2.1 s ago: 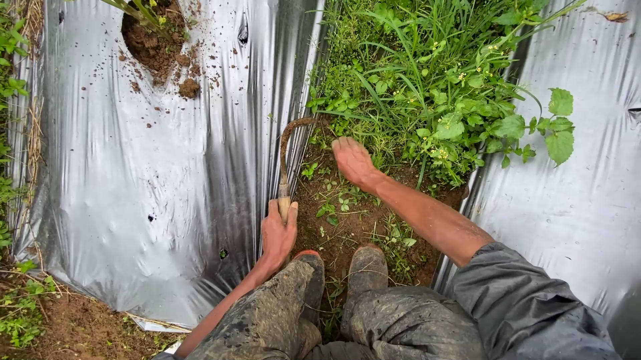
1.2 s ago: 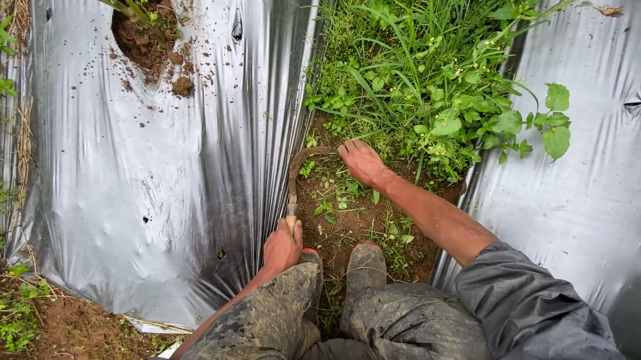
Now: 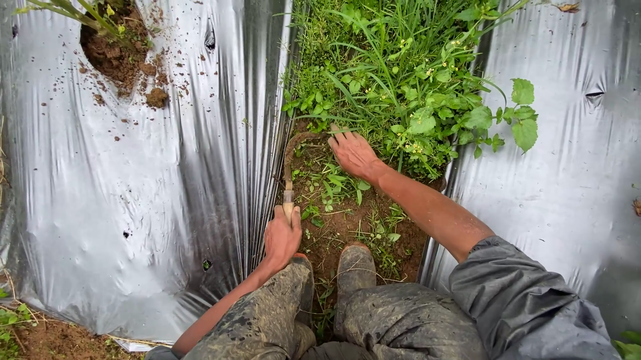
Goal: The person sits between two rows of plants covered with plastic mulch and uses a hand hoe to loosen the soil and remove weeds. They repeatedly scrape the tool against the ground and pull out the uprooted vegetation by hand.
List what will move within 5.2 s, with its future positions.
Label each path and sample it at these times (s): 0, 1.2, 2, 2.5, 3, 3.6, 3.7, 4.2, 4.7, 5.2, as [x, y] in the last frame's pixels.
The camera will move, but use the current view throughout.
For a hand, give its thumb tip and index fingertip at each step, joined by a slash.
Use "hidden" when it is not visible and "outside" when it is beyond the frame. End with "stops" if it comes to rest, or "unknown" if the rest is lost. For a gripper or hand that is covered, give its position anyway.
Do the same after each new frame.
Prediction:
curved sickle with wooden handle: [287, 178] [298, 178] [304, 177] [305, 197] [292, 183] [285, 188] [286, 186] [295, 202] [289, 197] [305, 212]
left hand: [294, 214]/[292, 219] [309, 209]/[306, 219] [316, 210]/[310, 220] [312, 227]/[304, 235] [302, 216]/[295, 225] [290, 219]/[280, 229] [296, 220]/[289, 231] [293, 236]/[281, 241] [296, 231]/[286, 237] [301, 245]/[290, 248]
right hand: [337, 147]/[335, 140] [337, 142]/[341, 149] [336, 173]/[351, 164] [348, 183]/[350, 176] [341, 184]/[352, 178] [341, 188]/[353, 179] [345, 188]/[355, 179] [342, 191]/[352, 182] [343, 193]/[354, 185] [366, 200]/[368, 183]

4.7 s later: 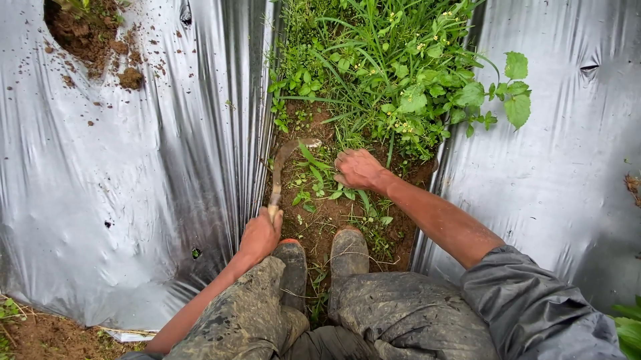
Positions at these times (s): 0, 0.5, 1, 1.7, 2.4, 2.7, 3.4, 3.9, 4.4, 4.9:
curved sickle with wooden handle: [276, 182] [294, 198] [240, 164] [267, 172] [245, 164] [245, 163] [267, 175] [262, 166] [262, 182] [265, 186]
left hand: [285, 217]/[275, 224] [291, 230]/[280, 234] [256, 200]/[251, 206] [271, 206]/[264, 210] [261, 199]/[256, 205] [263, 198]/[257, 204] [279, 209]/[271, 213] [274, 198]/[264, 202] [274, 217]/[263, 221] [274, 221]/[263, 225]
right hand: [332, 177]/[344, 169] [356, 184]/[357, 166] [306, 161]/[288, 147] [322, 142]/[323, 136] [285, 161]/[283, 162] [306, 116]/[310, 131] [301, 118]/[303, 124] [300, 173]/[298, 158] [319, 154]/[313, 144] [314, 161]/[316, 156]

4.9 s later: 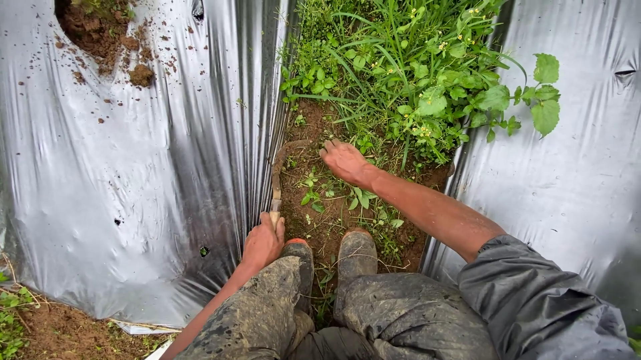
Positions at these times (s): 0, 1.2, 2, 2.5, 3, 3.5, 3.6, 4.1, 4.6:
curved sickle with wooden handle: [276, 187] [283, 179] [287, 178] [285, 187] [296, 145] [315, 167] [312, 166] [316, 171] [308, 168]
left hand: [285, 222]/[274, 226] [289, 214]/[277, 214] [295, 211]/[284, 214] [289, 220]/[278, 224] [298, 179]/[293, 181] [314, 198]/[306, 201] [312, 197]/[304, 201] [316, 198]/[307, 201] [307, 201]/[302, 206]
right hand: [327, 162]/[329, 157] [347, 182]/[353, 175] [337, 152]/[342, 154] [334, 152]/[330, 147] [359, 137]/[362, 140] [363, 143]/[363, 147] [363, 150]/[361, 153] [368, 158]/[365, 160] [372, 179]/[373, 169]

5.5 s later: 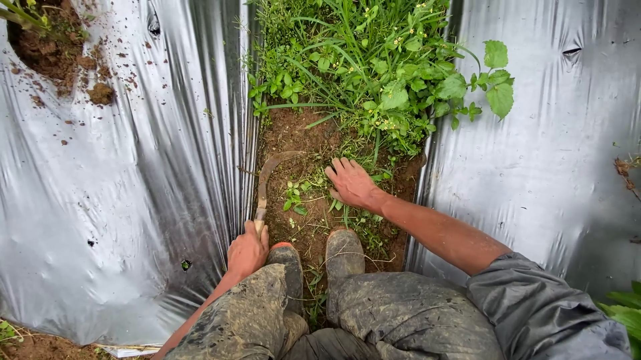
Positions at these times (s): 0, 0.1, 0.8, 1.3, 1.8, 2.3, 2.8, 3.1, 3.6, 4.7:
curved sickle with wooden handle: [262, 196] [257, 182] [278, 188] [288, 160] [291, 150] [299, 163] [309, 168] [313, 175] [291, 158] [313, 175]
bunch of green weeds: hidden hidden [370, 127] [352, 132] [344, 151] [363, 183] [366, 186] stops
left hand: [268, 227]/[257, 229] [266, 218]/[257, 220] [282, 219]/[273, 223] [288, 193]/[286, 196] [298, 184]/[293, 190] [301, 192]/[295, 198] [304, 199]/[294, 202] [308, 206]/[299, 209] [301, 192]/[294, 198] [305, 206]/[294, 207]
right hand: [333, 192]/[334, 172] [334, 192]/[334, 172] [334, 186]/[332, 164] [345, 137]/[351, 122] [355, 157]/[360, 147] [349, 186]/[356, 190] stops

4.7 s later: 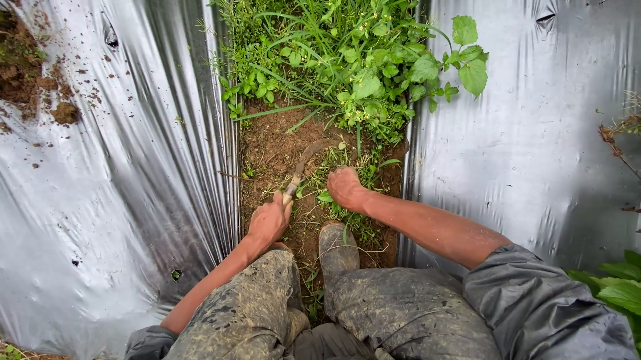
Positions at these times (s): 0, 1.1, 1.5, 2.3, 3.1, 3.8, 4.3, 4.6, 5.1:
curved sickle with wooden handle: [297, 174] [276, 176] [269, 171] [277, 174] [278, 194] [248, 185] [260, 189] [258, 189] [268, 193]
left hand: [292, 206]/[281, 208] [278, 207]/[267, 210] [277, 205]/[270, 211] [275, 203]/[268, 210] [276, 222]/[266, 227] [260, 219]/[252, 225] [262, 220]/[256, 226] [264, 224]/[254, 228] [266, 226]/[257, 227]
right hand: [335, 186]/[345, 188] [334, 192]/[339, 181] [336, 190]/[342, 184] [334, 191]/[343, 191] [336, 189]/[341, 183] [339, 190]/[344, 185] [339, 190]/[342, 181] [340, 189]/[340, 179] [333, 186]/[337, 176]

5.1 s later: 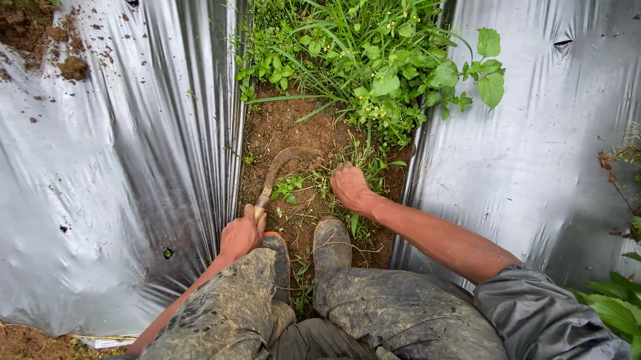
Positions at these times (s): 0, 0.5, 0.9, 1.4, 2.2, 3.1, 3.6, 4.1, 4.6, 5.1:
curved sickle with wooden handle: [268, 185] [264, 187] [247, 180] [264, 188] [267, 191] [254, 173] [256, 188] [266, 194] [239, 175] [263, 194]
bunch of green weeds: [361, 170] [360, 168] [358, 169] [353, 178] [351, 173] [365, 185] stops
left hand: [263, 218]/[254, 219] [262, 220]/[252, 222] [257, 216]/[247, 221] [259, 219]/[249, 217] [264, 221]/[253, 222] [263, 205]/[256, 210] [258, 214]/[248, 218] [264, 223]/[253, 224] [255, 208]/[247, 214] [262, 221]/[251, 220]
right hand: [335, 185]/[339, 175] [336, 186]/[340, 178] [332, 176]/[334, 167] [323, 185]/[326, 184] [324, 181]/[323, 179] [323, 190]/[329, 180] [326, 187]/[333, 186] [326, 195]/[337, 192] stops

